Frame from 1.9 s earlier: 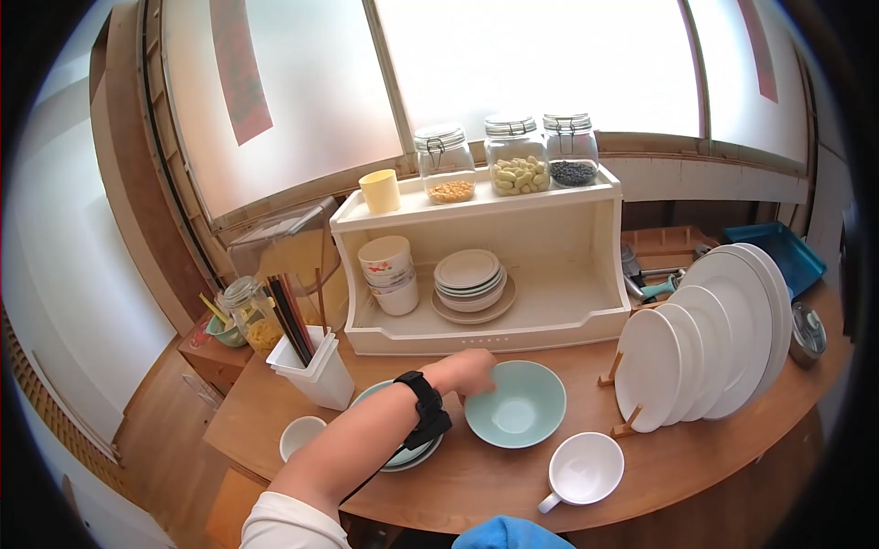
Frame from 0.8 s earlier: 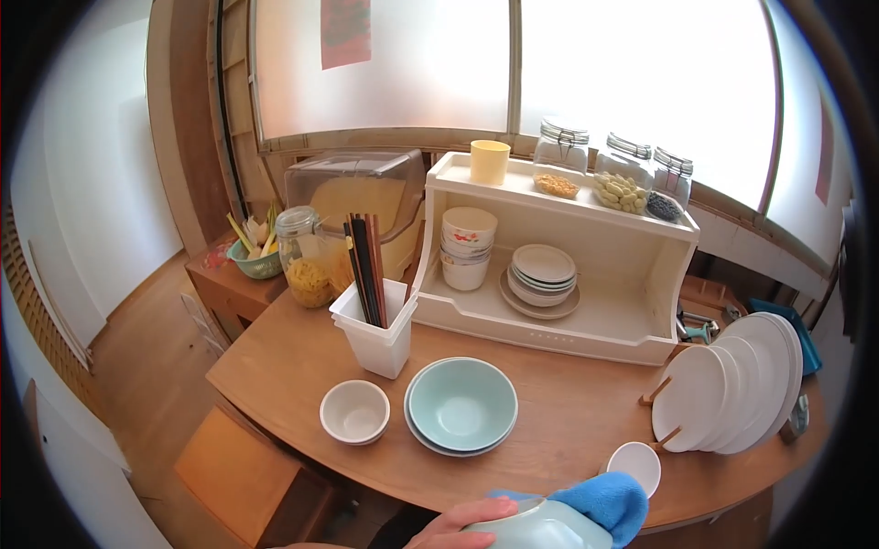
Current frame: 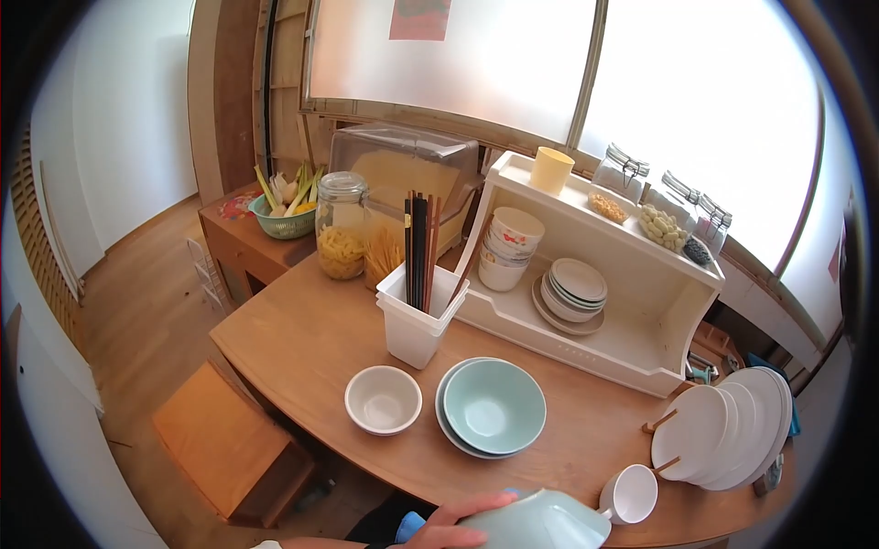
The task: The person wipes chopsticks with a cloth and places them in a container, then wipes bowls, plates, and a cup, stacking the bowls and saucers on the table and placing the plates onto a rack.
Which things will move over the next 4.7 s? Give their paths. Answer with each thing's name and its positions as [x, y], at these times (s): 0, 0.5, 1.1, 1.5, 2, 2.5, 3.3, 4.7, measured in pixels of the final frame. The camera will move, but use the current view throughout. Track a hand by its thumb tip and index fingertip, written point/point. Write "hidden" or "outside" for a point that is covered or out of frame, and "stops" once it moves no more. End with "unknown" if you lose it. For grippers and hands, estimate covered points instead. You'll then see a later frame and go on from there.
light teal bowl: [538, 524] [562, 526] [568, 525] [564, 521] [565, 523] [547, 509] [476, 521] [534, 514]
blue cloth: [411, 527] [594, 489] [597, 490] [629, 517] [622, 503] [597, 530] [619, 523] [608, 513]
left hand: outside/[487, 524] outside/[524, 533] outside/[521, 535] outside/[537, 532] outside/[512, 512] outside/[498, 490] [411, 497]/[443, 462] outside/[509, 460]
right hand: [516, 517]/[498, 497] [515, 518]/[511, 487] [551, 513]/[549, 482] [582, 508]/[580, 476] [505, 528]/[501, 493] [510, 529]/[501, 491] [538, 529]/[532, 491] [515, 538]/[507, 501]

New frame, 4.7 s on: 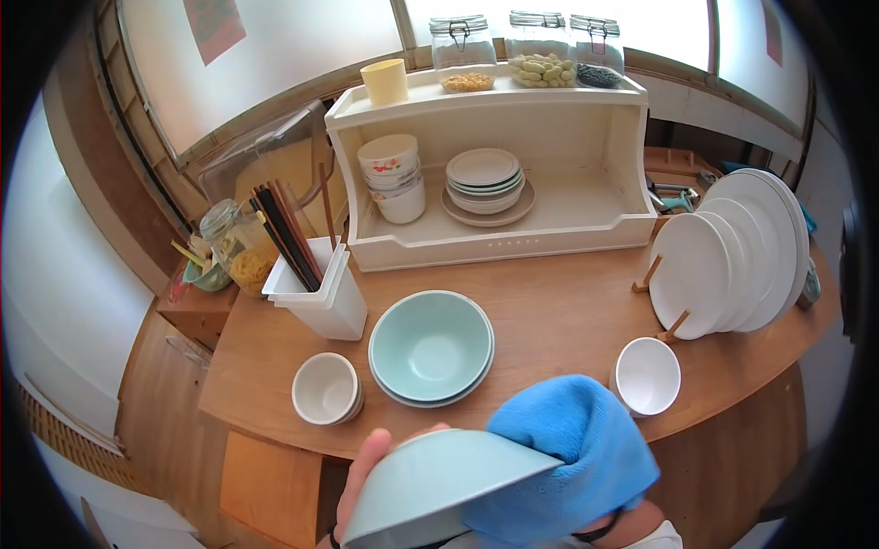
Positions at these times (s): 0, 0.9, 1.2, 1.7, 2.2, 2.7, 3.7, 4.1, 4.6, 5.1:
light teal bowl: [442, 486] [426, 457] [423, 469] [434, 468] [430, 516] [413, 477] [435, 500] [448, 432] [418, 336] [425, 336]
blue cloth: [570, 453] [502, 501] [494, 506] [500, 508] [540, 504] [502, 497] [534, 501] [562, 481] [571, 481] [592, 479]
left hand: [361, 547]/[383, 427] [409, 538]/[375, 438] outside/[361, 454] outside/[367, 466] outside/[407, 498] [351, 535]/[341, 474] [324, 516]/[337, 459] [386, 437]/[367, 389] [373, 341]/[373, 331] [388, 337]/[382, 331]
right hand: [430, 518]/[417, 472] [407, 521]/[415, 501] [399, 536]/[409, 506] [412, 547]/[425, 502] [437, 535]/[450, 477] [393, 543]/[396, 487] [391, 545]/[387, 489] [502, 518]/[511, 464] [536, 518]/[546, 466] [555, 508]/[563, 454]

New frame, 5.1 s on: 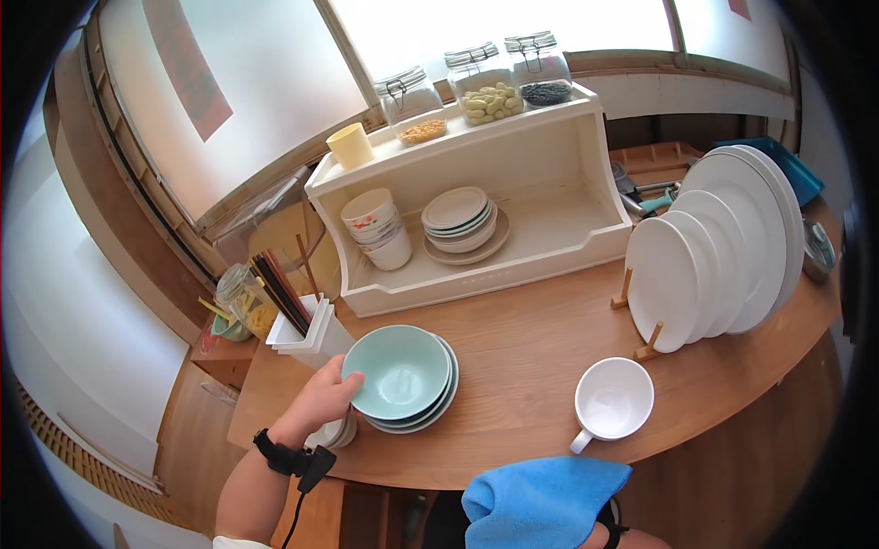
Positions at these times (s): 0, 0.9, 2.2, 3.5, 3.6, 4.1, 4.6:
white cup with handle: [614, 399] [614, 399] [413, 421] [381, 371] [381, 378] [443, 436] [433, 450]
blue cloth: [538, 502] [604, 494] [598, 483] [546, 402] [549, 397] [467, 452] [467, 452]
left hand: [361, 375]/[361, 370] [463, 472]/[459, 442] [378, 459]/[369, 448] [348, 403]/[342, 400] [343, 416]/[338, 410] [394, 479]/[378, 465] [385, 486]/[357, 460]
right hand: [499, 527]/[508, 477] [551, 520]/[566, 466] [577, 480]/[602, 435] [540, 401]/[547, 390] [543, 400]/[552, 391] [470, 412]/[462, 376] [421, 511]/[361, 405]

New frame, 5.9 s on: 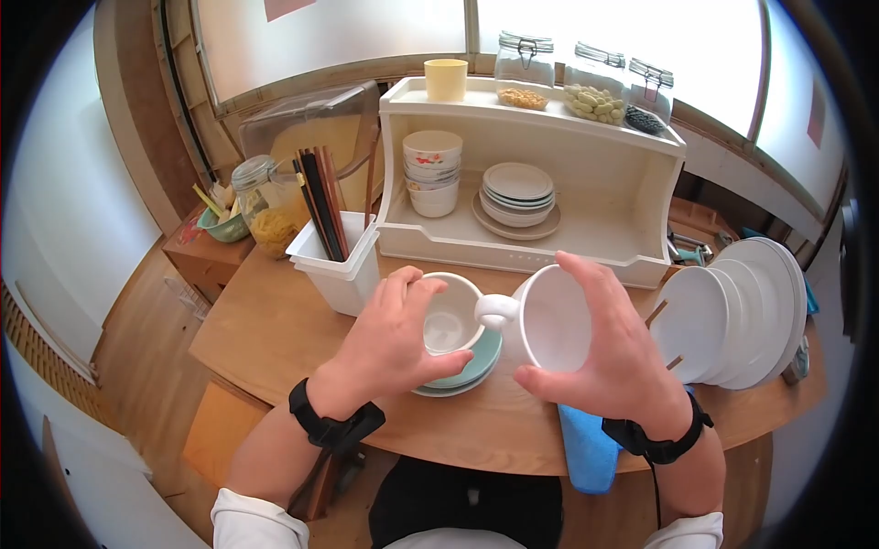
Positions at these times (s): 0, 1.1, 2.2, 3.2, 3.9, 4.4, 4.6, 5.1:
light teal bowl: [474, 364] [474, 364] [435, 366] [591, 243] [605, 238] [603, 231] [602, 223] [606, 220]
stack of teal and pale blue bowls: [450, 388] [450, 388] [427, 385] [585, 258] [603, 250] [605, 243] [604, 236] [603, 232]
white cup with handle: [555, 318] [452, 309] [442, 318] [610, 200] [616, 204] [613, 199] stops
stack of small white bowls: [448, 314] [433, 345] [433, 345] [614, 227] [612, 225] [609, 222] stops
left hand: [460, 355]/[437, 283] [394, 355]/[378, 312] [401, 349]/[403, 336] [576, 210]/[575, 213] [593, 212]/[592, 223] [593, 203]/[591, 216] [599, 205]/[582, 214] [593, 308]/[593, 293]
right hand: [533, 371]/[567, 255] [445, 343]/[465, 251] [499, 292]/[509, 283] [643, 193]/[620, 219] [636, 199]/[626, 223] [637, 192]/[630, 211] [635, 188]/[638, 209] [605, 351]/[616, 304]

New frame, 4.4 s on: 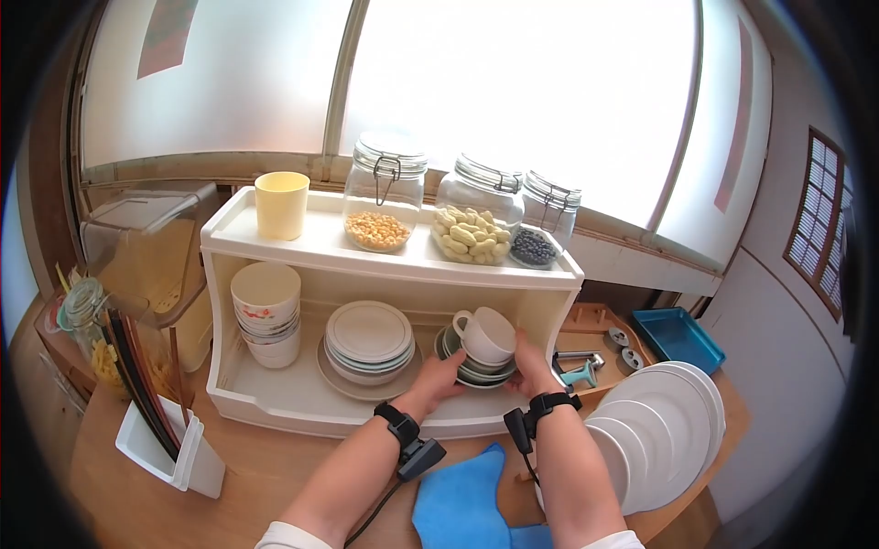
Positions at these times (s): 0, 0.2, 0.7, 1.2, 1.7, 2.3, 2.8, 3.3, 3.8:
blue cloth: [467, 505] [467, 505] [467, 505] outside outside outside outside outside outside
left hand: [462, 351]/[460, 359] [469, 363]/[449, 364] [463, 512]/[463, 487] outside outside outside outside outside outside
right hand: [517, 326]/[507, 341] [515, 327]/[518, 342] outside/[492, 501] outside outside outside outside outside outside

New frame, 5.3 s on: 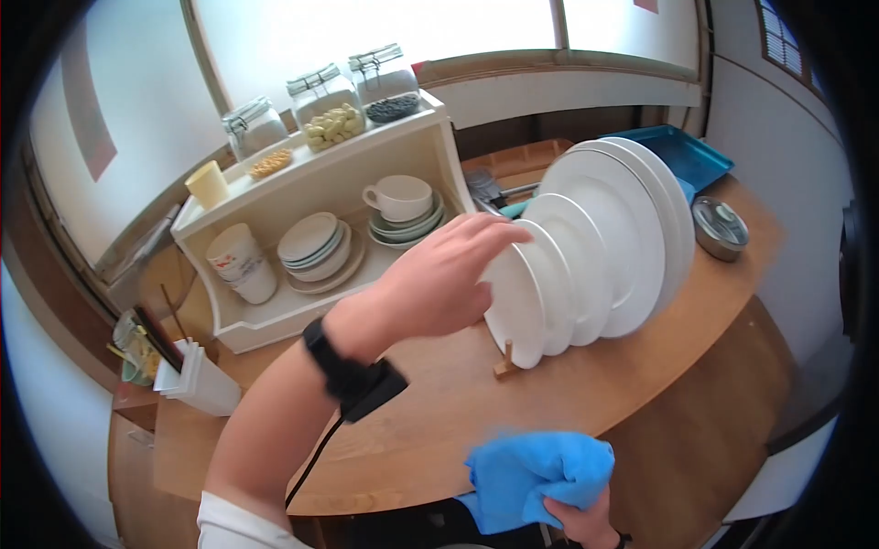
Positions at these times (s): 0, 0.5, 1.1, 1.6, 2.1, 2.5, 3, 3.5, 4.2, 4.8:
blue cloth: [536, 478] [535, 483] [551, 405] [282, 365] [251, 360] [271, 376] [278, 392] [314, 340] [380, 414] [380, 455]
small white plate: [516, 302] [518, 321] [337, 377] [325, 362] [297, 356] [304, 356] [297, 354] [313, 378] [318, 427] [327, 437]
left hand: [489, 286]/[525, 245] [499, 286]/[513, 288] [280, 393]/[281, 356] [250, 379]/[280, 356] [232, 371]/[259, 347] [243, 370]/[271, 348] [238, 373]/[266, 350] [256, 384]/[278, 361] [260, 496]/[263, 441] [269, 504]/[283, 455]
right hand: [543, 504]/[564, 459] [543, 511]/[558, 463] [550, 466]/[562, 426] [300, 419]/[260, 384] [272, 395]/[241, 372] [297, 415]/[261, 392] [309, 432]/[271, 400] [313, 384]/[308, 332] [361, 424]/[352, 409] [348, 467]/[349, 451]

